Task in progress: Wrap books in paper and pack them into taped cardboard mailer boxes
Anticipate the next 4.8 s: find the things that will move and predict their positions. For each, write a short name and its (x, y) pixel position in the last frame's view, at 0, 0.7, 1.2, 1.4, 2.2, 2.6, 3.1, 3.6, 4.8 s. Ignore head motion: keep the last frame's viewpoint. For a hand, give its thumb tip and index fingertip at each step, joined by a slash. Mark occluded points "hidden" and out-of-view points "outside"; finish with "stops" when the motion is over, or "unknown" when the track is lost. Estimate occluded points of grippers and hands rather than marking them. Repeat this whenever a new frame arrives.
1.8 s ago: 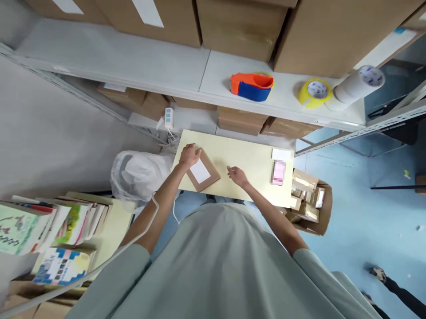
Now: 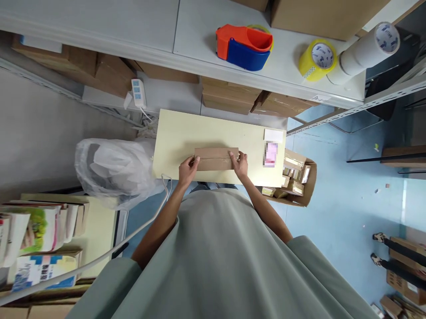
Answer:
small taped cardboard mailer box: (216, 159) (217, 161) (218, 161) (218, 161) (222, 150) stops
left hand: (199, 157)/(199, 162) (196, 161)/(199, 162) (200, 162)/(197, 162) (202, 161)/(198, 161) (203, 162)/(201, 157) (205, 157)/(206, 148) (259, 141)/(258, 142) (261, 140)/(257, 131) (277, 130)/(274, 132)
right hand: (229, 153)/(236, 151) (233, 154)/(235, 156) (233, 154)/(236, 156) (231, 154)/(232, 156) (235, 165)/(238, 153) (243, 166)/(244, 153) (280, 142)/(278, 142) (277, 138)/(275, 139) (271, 137)/(276, 129)

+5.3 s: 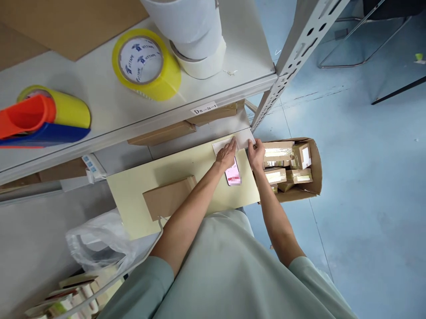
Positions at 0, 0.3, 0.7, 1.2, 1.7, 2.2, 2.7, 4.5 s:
white adhesive shipping label: (242, 138) (257, 146) (258, 153) (186, 182) (112, 225) (96, 243) (74, 265) (120, 235)
left hand: (234, 157)/(238, 141) (237, 155)/(238, 142) (236, 160)/(232, 150) (172, 205)/(178, 204) (98, 254)/(112, 249) (70, 275)/(85, 269) (76, 279)/(86, 274) (38, 219)/(21, 222)
right hand: (249, 139)/(248, 141) (262, 146)/(257, 151) (265, 156)/(261, 163) (198, 181)/(206, 186) (117, 226)/(133, 221) (104, 240)/(127, 226) (62, 286)/(79, 277) (108, 248)/(132, 238)

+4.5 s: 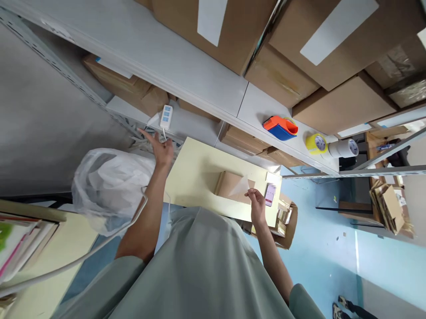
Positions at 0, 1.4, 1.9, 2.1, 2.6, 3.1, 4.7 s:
white adhesive shipping label: (240, 186) (249, 192) (248, 193) (246, 192) (239, 187) (236, 188) (234, 186)
left hand: (178, 135)/(148, 123) (247, 190)/(239, 193) (245, 191)/(236, 193) (241, 190)/(233, 191) (232, 185)/(228, 187) (228, 186)/(226, 188) (226, 185)/(225, 188)
right hand: (249, 189)/(247, 192) (258, 197)/(254, 199) (257, 196)/(254, 199) (257, 195)/(253, 198) (248, 190)/(246, 195) (246, 191)/(244, 194) (232, 192)/(233, 193)

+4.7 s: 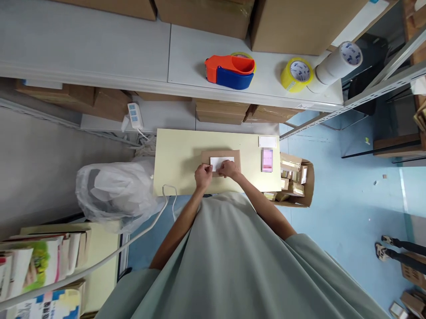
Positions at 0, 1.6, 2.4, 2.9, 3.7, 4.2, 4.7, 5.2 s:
small taped cardboard mailer box: (220, 162) (220, 162) (217, 163) (223, 173) (251, 201) (269, 207) (268, 202) (266, 192)
white adhesive shipping label: (220, 163) (215, 167) (222, 164) (228, 181) (263, 227) hidden hidden hidden
left hand: (211, 165)/(211, 168) (212, 170)/(206, 170) (212, 168)/(203, 167) (221, 187)/(216, 186) (251, 210)/(249, 210) (285, 212)/(280, 215) (290, 208)/(284, 208) (288, 211)/(281, 209)
right hand: (219, 170)/(221, 171) (208, 160)/(215, 166) (236, 164)/(240, 166) (242, 185)/(244, 182) (288, 214)/(284, 222) (311, 218)/(306, 223) (318, 212)/(311, 215) (309, 208)/(303, 210)

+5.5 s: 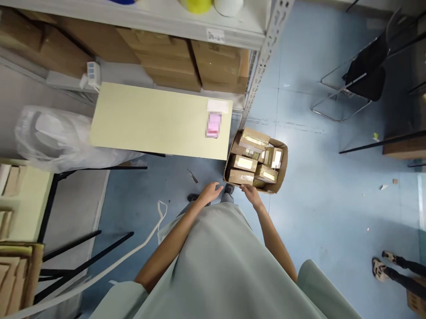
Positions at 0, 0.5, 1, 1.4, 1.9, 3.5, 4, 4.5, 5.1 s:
left hand: (222, 187)/(221, 185) (164, 190)/(169, 187) (52, 225)/(65, 218) outside outside unknown
right hand: (239, 184)/(238, 188) (167, 187)/(178, 185) (46, 215)/(77, 205) outside outside outside outside outside outside/(9, 129)

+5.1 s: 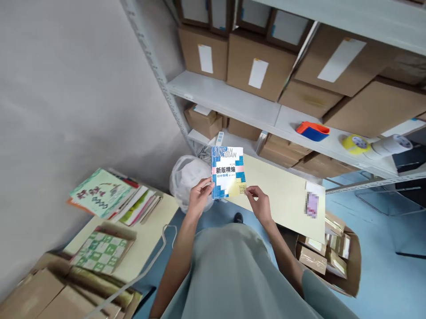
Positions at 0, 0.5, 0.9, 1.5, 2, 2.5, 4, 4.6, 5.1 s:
blue, white and yellow textbook: (228, 172) (280, 163) (280, 169) (284, 167) (278, 171) (279, 175) (273, 180) (270, 175) (275, 178)
left hand: (215, 183)/(216, 178) (275, 181)/(274, 176) (272, 172)/(265, 166) (277, 165)/(270, 166) (277, 185)/(276, 178) (268, 175)/(260, 169) (261, 179)/(256, 176) (263, 168)/(255, 173) (279, 181)/(279, 181)
right hand: (247, 190)/(246, 191) (272, 173)/(272, 169) (293, 168)/(285, 174) (298, 167)/(288, 170) (280, 175)/(271, 179) (294, 176)/(284, 176) (291, 180)/(283, 179) (284, 174)/(280, 183) (276, 181)/(271, 179)

